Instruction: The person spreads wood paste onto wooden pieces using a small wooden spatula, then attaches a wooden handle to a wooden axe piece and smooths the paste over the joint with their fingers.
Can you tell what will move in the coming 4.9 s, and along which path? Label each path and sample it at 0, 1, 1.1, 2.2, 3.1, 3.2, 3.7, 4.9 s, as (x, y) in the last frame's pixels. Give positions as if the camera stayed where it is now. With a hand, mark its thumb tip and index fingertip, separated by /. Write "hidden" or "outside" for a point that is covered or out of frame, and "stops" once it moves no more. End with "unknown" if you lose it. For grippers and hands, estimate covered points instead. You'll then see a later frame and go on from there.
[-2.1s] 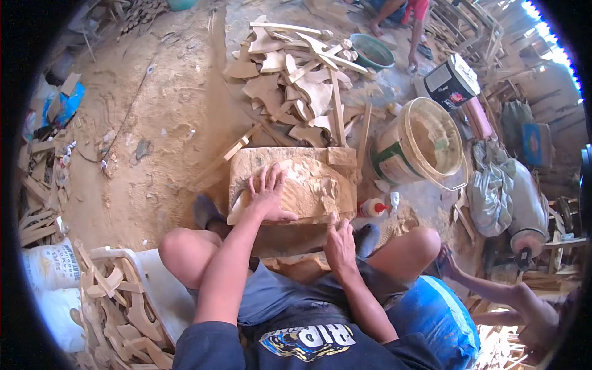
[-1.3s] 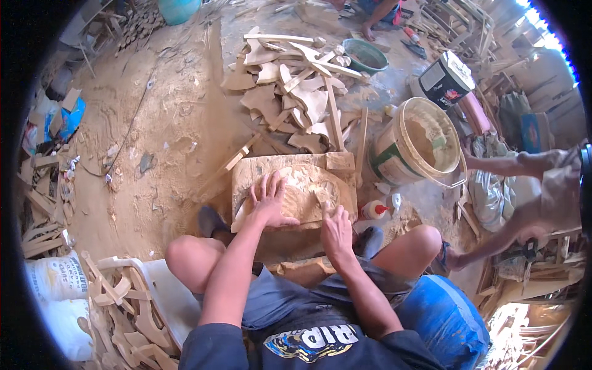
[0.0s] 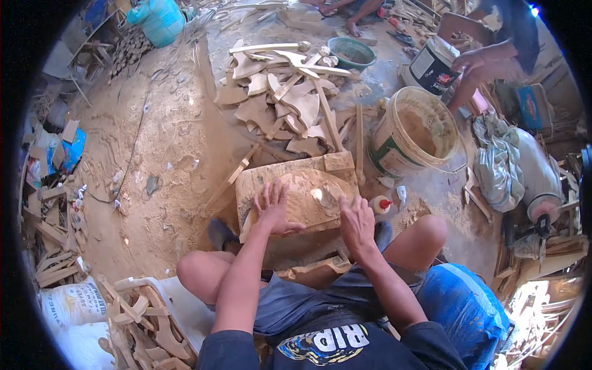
small wooden spatula: (340, 200) (359, 216) (354, 222) (329, 212) (336, 224) (334, 224) (334, 199) (351, 213)
right hand: (347, 212)/(345, 198) (361, 227)/(357, 229) (355, 230)/(352, 234) (331, 220)/(330, 224) (338, 231)/(334, 235) (339, 234)/(335, 239) (336, 214)/(336, 207) (358, 221)/(354, 223)

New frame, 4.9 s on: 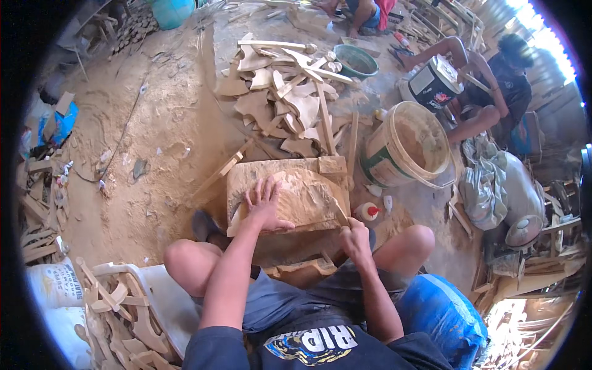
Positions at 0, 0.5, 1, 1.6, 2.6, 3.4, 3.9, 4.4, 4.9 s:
small wooden spatula: (341, 216) (339, 204) (318, 208) (325, 203) (340, 215) (328, 221) (315, 201) (330, 221) (331, 220)
right hand: (348, 224)/(343, 226) (344, 212)/(341, 209) (322, 229)/(323, 208) (329, 221)/(329, 202) (342, 223)/(343, 226) (335, 226)/(331, 239) (318, 207)/(314, 217) (334, 228)/(329, 239) (336, 228)/(328, 239)

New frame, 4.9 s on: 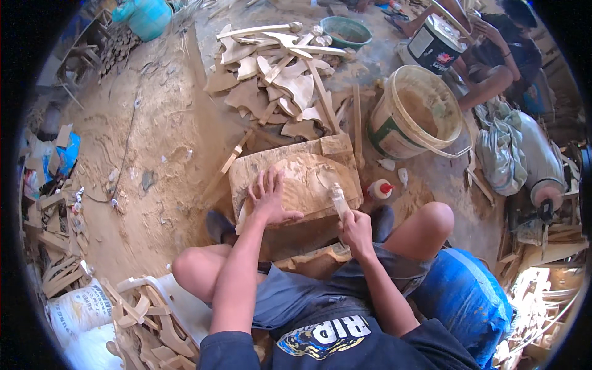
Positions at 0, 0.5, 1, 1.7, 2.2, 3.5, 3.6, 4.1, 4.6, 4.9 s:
small wooden spatula: (341, 204) (342, 185) (335, 177) (323, 202) (336, 194) (343, 205) (336, 193) (334, 196) (327, 188) (337, 192)
right hand: (348, 212)/(341, 224) (349, 189)/(345, 201) (345, 180)/(348, 193) (332, 206)/(330, 220) (343, 202)/(337, 215) (349, 207)/(345, 222) (345, 199)/(341, 212) (338, 216)/(338, 196) (333, 207)/(332, 189) (346, 211)/(345, 196)

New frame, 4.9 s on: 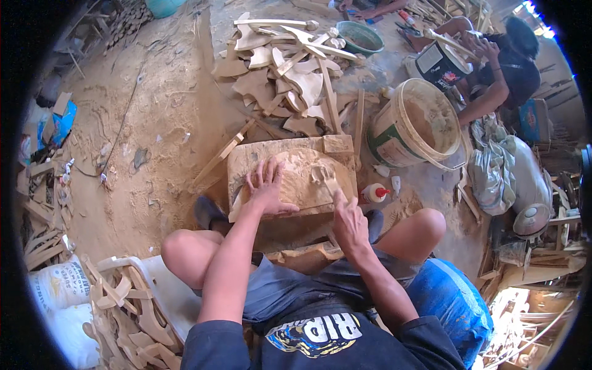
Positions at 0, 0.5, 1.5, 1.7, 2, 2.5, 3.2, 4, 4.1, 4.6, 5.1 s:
small wooden spatula: (334, 190) (335, 193) (329, 196) (325, 178) (333, 194) (337, 197) (337, 195) (338, 203) (345, 184) (338, 203) (356, 201)
right hand: (341, 209)/(341, 195) (344, 214)/(343, 198) (337, 214)/(336, 199) (332, 196)/(332, 184) (343, 210)/(340, 193) (341, 218)/(344, 203) (342, 201)/(337, 207) (344, 228)/(347, 203) (346, 216)/(349, 191) (336, 227)/(342, 208) (358, 218)/(352, 199)

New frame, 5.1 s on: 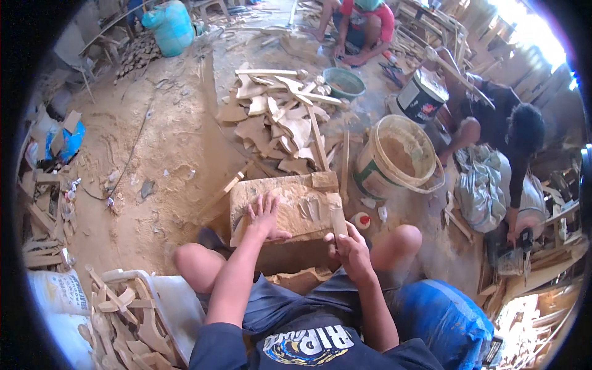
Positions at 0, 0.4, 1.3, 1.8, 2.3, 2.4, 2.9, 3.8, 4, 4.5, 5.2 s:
small wooden spatula: (339, 223) (338, 214) (348, 229) (351, 237) (365, 239) (365, 239) (361, 241) (320, 250) (318, 248) (318, 249) (327, 248)
curved wooden board with paste: (290, 212) (274, 215) (287, 212) (285, 211) (296, 200) (297, 199) (301, 193) (298, 219) stops
left hand: (290, 238)/(275, 197) (270, 226)/(258, 207) (273, 226)/(264, 186) (268, 224)/(256, 188) (264, 203)/(267, 188) (266, 202)/(270, 188) (271, 199)/(273, 181) (281, 210)/(280, 197) stops
right hand: (341, 237)/(335, 222) (344, 234)/(338, 219) (332, 242)/(336, 239) (339, 245)/(343, 243) (351, 241)/(355, 239) (351, 241)/(355, 239) (347, 242)/(352, 241) (314, 256)/(318, 252) (313, 253)/(315, 251) (312, 256)/(318, 252) (324, 255)/(328, 248)

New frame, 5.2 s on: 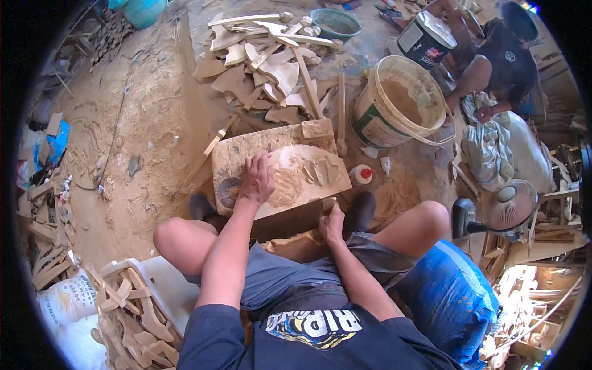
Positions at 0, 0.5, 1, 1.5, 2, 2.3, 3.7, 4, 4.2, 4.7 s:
small wooden spatula: (328, 205) (329, 205) (345, 201) (328, 198) (331, 203) (337, 207) (371, 199) (349, 204) (340, 203) (351, 195)
right hand: (325, 213)/(329, 205) (327, 218)/(335, 211) (335, 210)/(339, 202) (329, 215)/(328, 200) (330, 221)/(336, 207) (332, 225)/(340, 215) (367, 200)/(377, 192) (350, 206)/(355, 202) (342, 203)/(347, 200) (354, 196)/(360, 194)

